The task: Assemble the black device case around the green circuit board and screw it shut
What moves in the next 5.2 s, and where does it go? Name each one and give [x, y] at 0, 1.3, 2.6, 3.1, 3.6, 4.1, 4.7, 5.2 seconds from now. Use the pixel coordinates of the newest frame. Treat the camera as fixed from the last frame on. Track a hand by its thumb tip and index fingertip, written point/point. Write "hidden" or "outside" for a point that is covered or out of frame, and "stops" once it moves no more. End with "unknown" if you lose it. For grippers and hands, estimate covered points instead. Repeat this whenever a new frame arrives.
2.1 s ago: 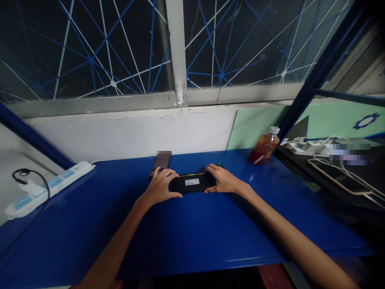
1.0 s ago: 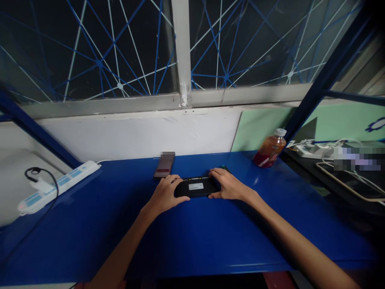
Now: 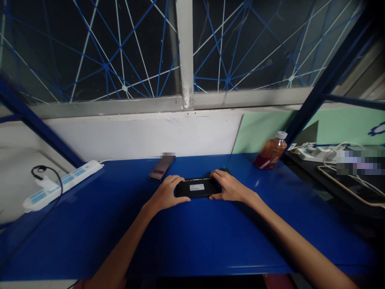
left hand: [189, 199]/[186, 183] [189, 203]/[188, 183] [195, 208]/[191, 187] [189, 196]/[188, 174] [195, 207]/[192, 183] [194, 204]/[190, 187] stops

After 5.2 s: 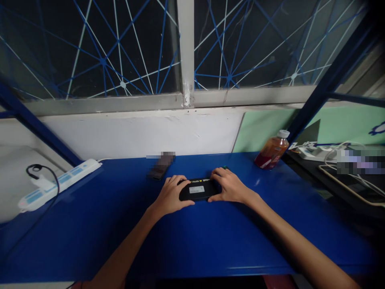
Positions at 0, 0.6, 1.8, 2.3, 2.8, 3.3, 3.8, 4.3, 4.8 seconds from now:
left hand: [193, 203]/[192, 185] [193, 204]/[191, 185] [195, 203]/[191, 185] [195, 203]/[191, 185] [195, 203]/[191, 185] [195, 200]/[192, 183] [193, 199]/[192, 182] [192, 191]/[191, 173] [195, 166]/[194, 154]

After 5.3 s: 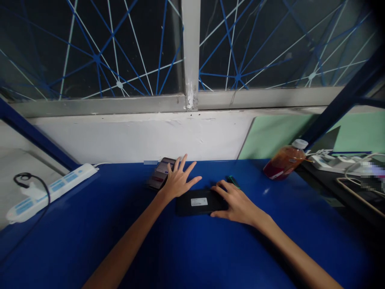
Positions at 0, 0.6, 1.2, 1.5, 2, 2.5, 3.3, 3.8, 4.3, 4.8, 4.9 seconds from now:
left hand: [199, 179]/[197, 164] [198, 188]/[195, 170] [206, 212]/[205, 188] [200, 216]/[200, 193] [201, 218]/[198, 189] [201, 220]/[197, 192] [203, 219]/[204, 192] [212, 220]/[214, 199] [215, 206]/[217, 199] [215, 204]/[215, 204] [215, 205]/[214, 204]
right hand: [214, 214]/[212, 189] [213, 215]/[212, 190] [214, 215]/[211, 191] [213, 215]/[212, 192] [214, 216]/[211, 188] [229, 185]/[236, 179] [237, 172]/[237, 166] [235, 173]/[236, 167] [239, 171]/[240, 170] stops

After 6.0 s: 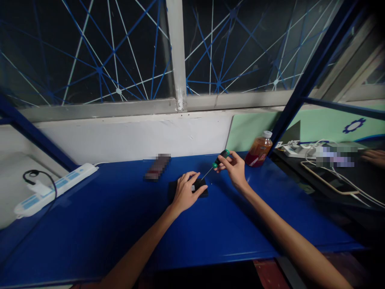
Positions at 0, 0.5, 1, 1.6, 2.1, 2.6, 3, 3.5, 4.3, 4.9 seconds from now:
green and black screwdriver: [217, 164] [223, 161] stops
left hand: [205, 186]/[202, 175] [207, 197]/[202, 176] [203, 189]/[196, 169] stops
right hand: [220, 156]/[224, 157] [227, 152]/[230, 153] [229, 152]/[230, 151] stops

